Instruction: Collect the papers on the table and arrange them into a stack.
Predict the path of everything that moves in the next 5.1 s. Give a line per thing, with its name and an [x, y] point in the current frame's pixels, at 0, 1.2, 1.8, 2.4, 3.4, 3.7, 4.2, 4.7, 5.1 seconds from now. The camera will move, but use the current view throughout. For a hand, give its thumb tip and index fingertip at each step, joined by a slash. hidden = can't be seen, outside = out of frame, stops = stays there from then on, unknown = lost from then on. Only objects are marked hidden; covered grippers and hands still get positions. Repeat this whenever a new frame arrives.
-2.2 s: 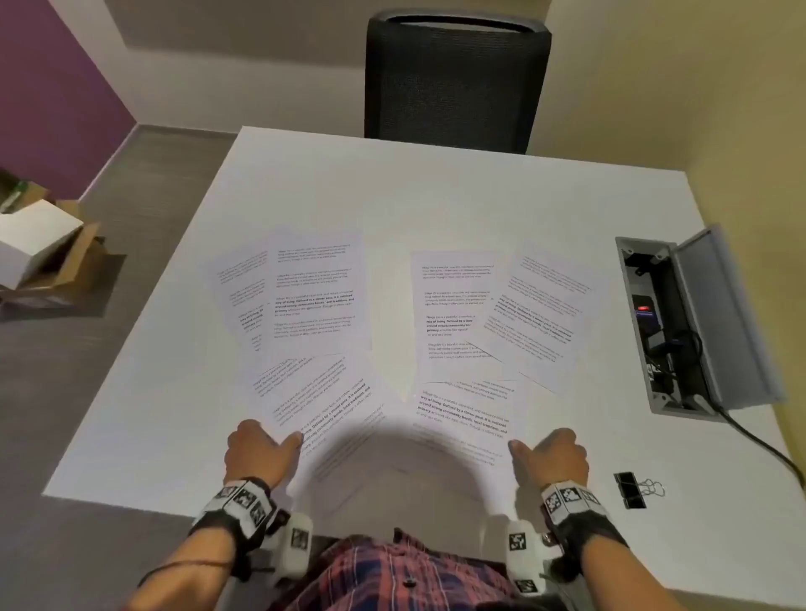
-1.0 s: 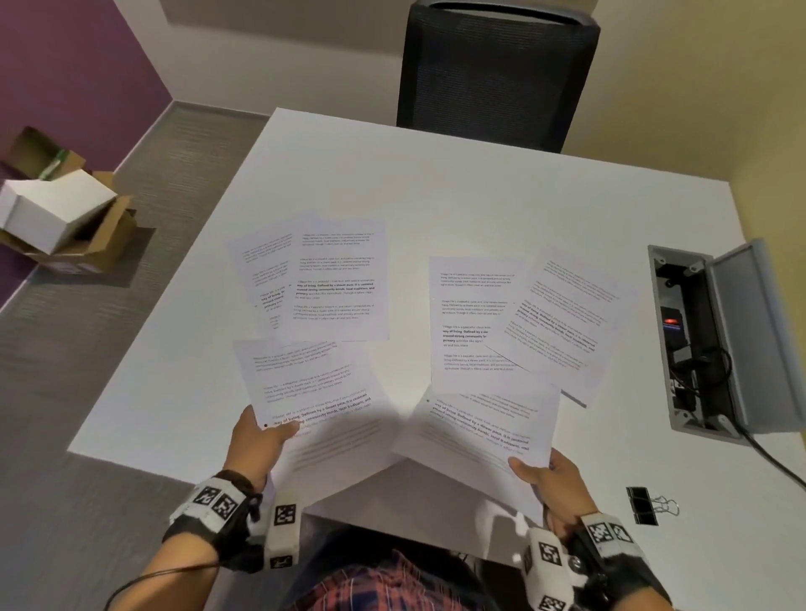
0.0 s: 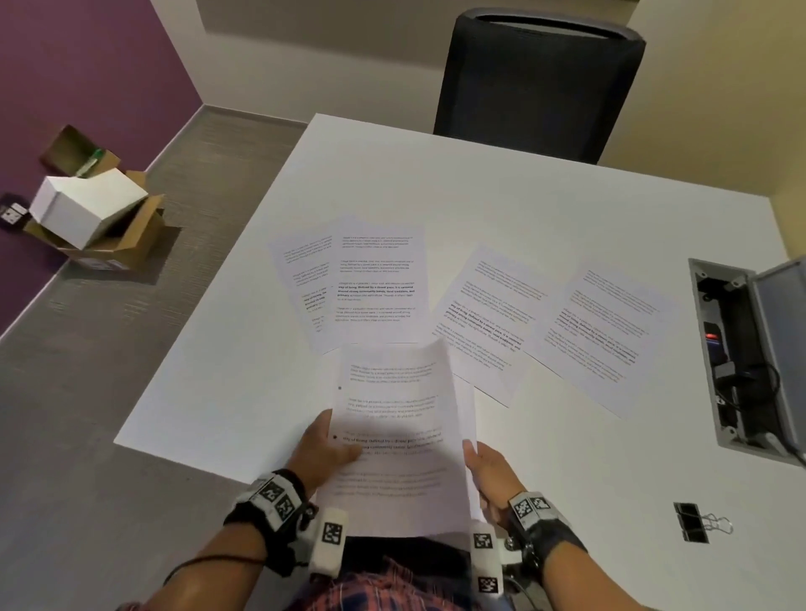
printed paper sheet: [393, 438] [436, 482] [465, 427] [446, 477] hidden hidden hidden hidden hidden
printed paper sheet: [306, 280] [306, 280] [303, 278] [409, 323] [415, 354] [418, 332] hidden hidden hidden
printed paper sheet: [375, 282] [375, 282] [373, 298] [477, 362] [488, 397] [488, 384] [495, 370] [502, 373] [499, 378]
left hand: [367, 448]/[353, 423] [346, 325]/[302, 311] [327, 329]/[311, 310] [412, 394]/[407, 361] [416, 403]/[402, 386] [434, 385]/[431, 350] [451, 368]/[432, 325] [469, 366]/[447, 329] [470, 391]/[456, 355]
right hand: [462, 442]/[458, 464] [483, 510]/[479, 481] [502, 474]/[503, 447] [519, 443]/[513, 448] [517, 444]/[517, 413] [514, 432]/[513, 401] [533, 401]/[545, 378] [545, 394]/[559, 372] [525, 412]/[539, 393]

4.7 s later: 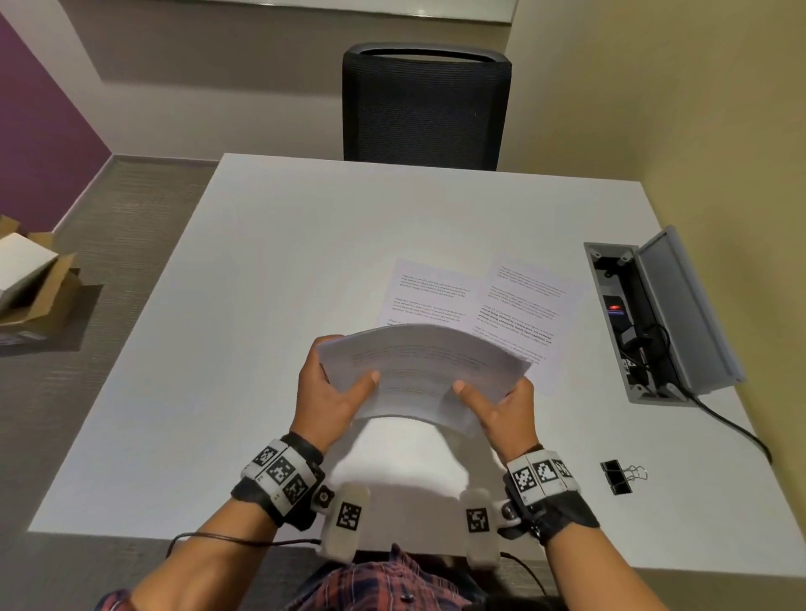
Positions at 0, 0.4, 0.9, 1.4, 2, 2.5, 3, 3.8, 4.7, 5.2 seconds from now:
printed paper sheet: [418, 374] [418, 379] [409, 382] [343, 363] [325, 359] [313, 363] [288, 382] [287, 389] [287, 384] [261, 394]
printed paper sheet: [521, 320] [521, 320] [521, 320] [521, 320] [524, 314] [448, 322] [418, 328] [414, 330] [395, 328] [389, 322]
left hand: [377, 373]/[353, 342] [387, 397]/[370, 365] [369, 387]/[370, 375] [318, 380]/[310, 368] [300, 378]/[289, 365] [287, 383]/[276, 371] [264, 402]/[253, 390] [260, 407]/[249, 395] [261, 399]/[251, 388] [240, 416]/[226, 402]
right hand: [456, 386]/[467, 364] [444, 406]/[454, 387] [451, 395]/[457, 378] [526, 367]/[560, 378] [519, 362]/[564, 354] [462, 363]/[492, 352] [429, 376]/[470, 364] [424, 386]/[454, 353] [408, 369]/[445, 367] [395, 377]/[436, 342]

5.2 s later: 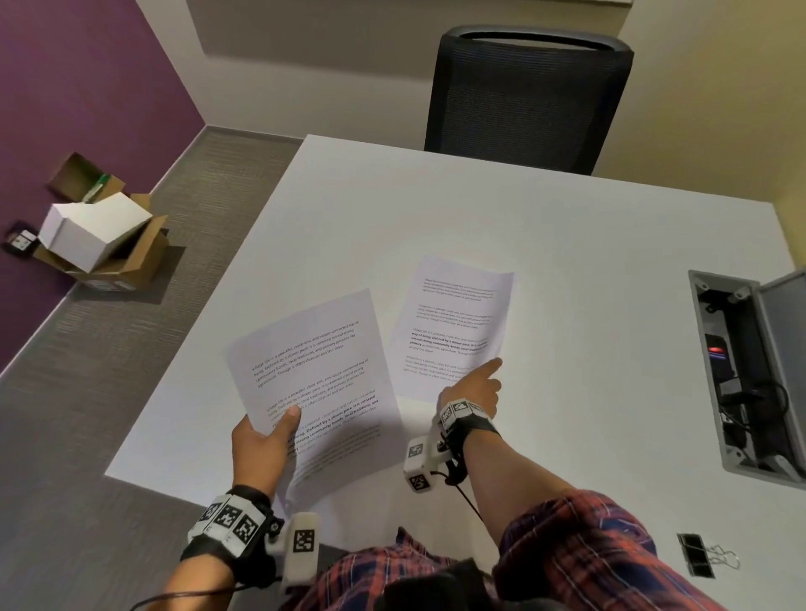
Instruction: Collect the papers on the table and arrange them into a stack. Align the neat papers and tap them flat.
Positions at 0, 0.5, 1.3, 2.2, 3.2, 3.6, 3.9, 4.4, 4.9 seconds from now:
printed paper sheet: [320, 394] [347, 381] [381, 387] hidden hidden hidden hidden hidden hidden
printed paper sheet: [451, 330] [458, 344] [462, 384] [468, 380] [508, 376] [497, 367] [492, 371] [504, 358] [498, 376]
left hand: [297, 411]/[285, 395] [322, 391]/[313, 377] [384, 387]/[386, 376] [425, 378]/[432, 360] [455, 357]/[452, 329] [442, 362]/[446, 337] [435, 365]/[436, 340] [442, 342]/[450, 323] [445, 373]/[452, 347]
right hand: [452, 392]/[501, 363] [506, 395]/[502, 389] [525, 439]/[526, 428] [527, 414]/[543, 377] [551, 391]/[570, 362] [537, 397]/[547, 369] [530, 402]/[540, 376] [537, 386]/[548, 366] [540, 398]/[545, 377]

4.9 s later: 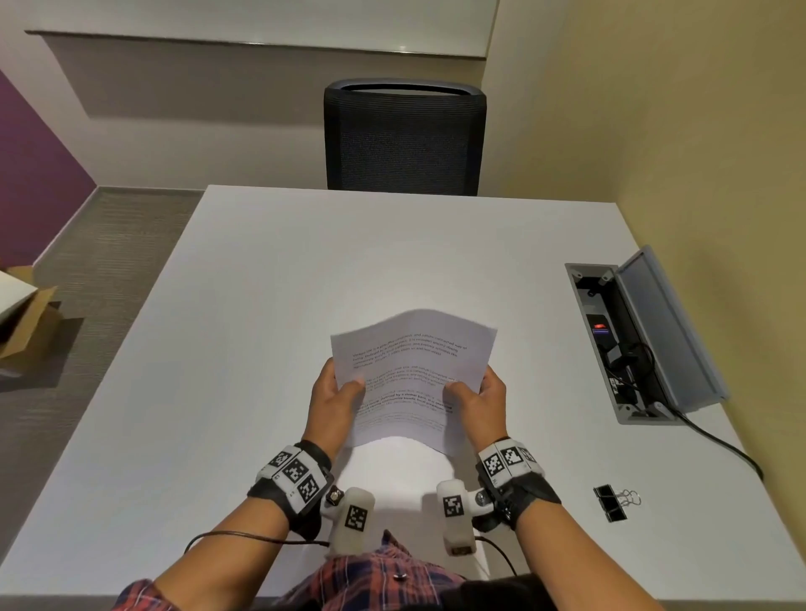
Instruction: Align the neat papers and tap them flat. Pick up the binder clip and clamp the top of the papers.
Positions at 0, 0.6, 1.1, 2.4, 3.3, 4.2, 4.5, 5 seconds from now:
printed paper sheet: [409, 378] [403, 373] [399, 307] [410, 413] [400, 352] [422, 391] [423, 392] [456, 378]
left hand: [361, 385]/[365, 360] [358, 367]/[353, 350] [343, 334]/[332, 303] [335, 418]/[331, 413] [350, 358]/[338, 331] [375, 377]/[365, 359] [371, 378]/[373, 361] [408, 354]/[413, 342]
right hand: [450, 390]/[449, 369] [443, 382]/[449, 360] [461, 406]/[469, 377] [480, 430]/[483, 422] [475, 411]/[471, 390] [465, 403]/[471, 382] [465, 409]/[479, 381] [632, 483]/[644, 478]

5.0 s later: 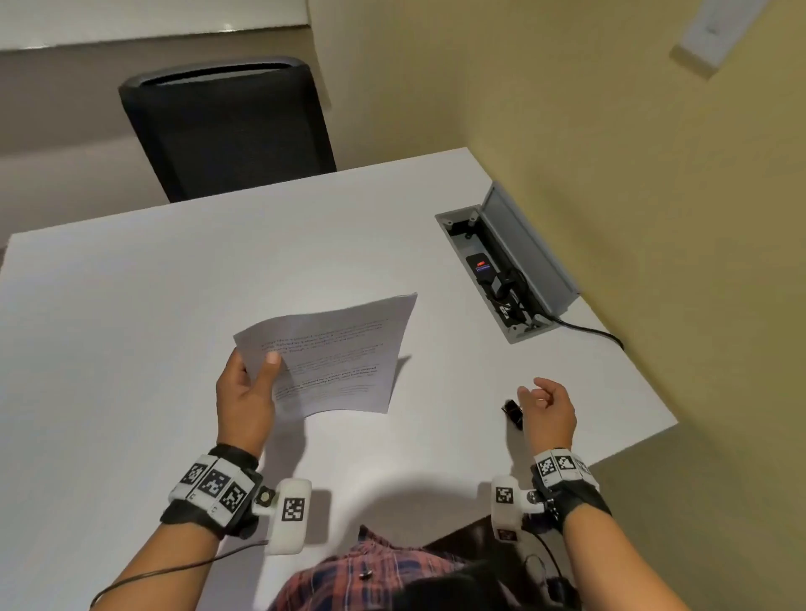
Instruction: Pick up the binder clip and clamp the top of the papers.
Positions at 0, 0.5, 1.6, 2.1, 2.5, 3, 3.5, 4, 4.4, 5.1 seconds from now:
printed paper sheet: [330, 360] [378, 353] [346, 376] [323, 390] [314, 374] [311, 382] [307, 389] [299, 387] [302, 379] [311, 401]
black binder clip: [514, 413] [516, 415] [373, 305] [287, 329] [269, 328] [261, 343] [239, 351] [246, 353] [206, 349] [230, 319]
left hand: [274, 354]/[273, 341] [324, 334]/[327, 324] [296, 360]/[299, 350] [265, 372]/[270, 365] [258, 370]/[263, 363] [263, 375]/[267, 369] [258, 382]/[264, 368] [242, 387]/[247, 370] [222, 379]/[221, 363] [268, 436]/[242, 393]
right hand: [521, 391]/[528, 383] [531, 403]/[532, 409] [395, 305]/[398, 253] [301, 318]/[272, 284] [282, 315]/[253, 287] [273, 329]/[245, 308] [256, 341]/[224, 310] [287, 324]/[290, 249] [373, 385]/[365, 346] [375, 391]/[365, 383]

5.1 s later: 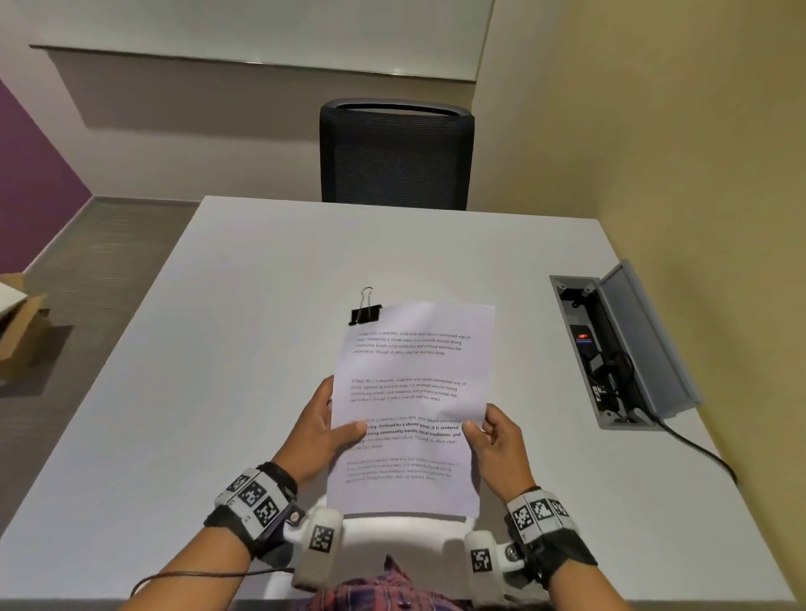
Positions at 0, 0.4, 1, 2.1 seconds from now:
printed paper sheet: [409, 409] [357, 426] [212, 448] hidden
black binder clip: [365, 314] [318, 344] [162, 365] hidden
left hand: [368, 426]/[357, 380] [313, 455]/[304, 405] [160, 477]/[144, 429] unknown
right hand: [465, 423]/[459, 412] [411, 429]/[405, 417] [275, 433]/[275, 434] unknown

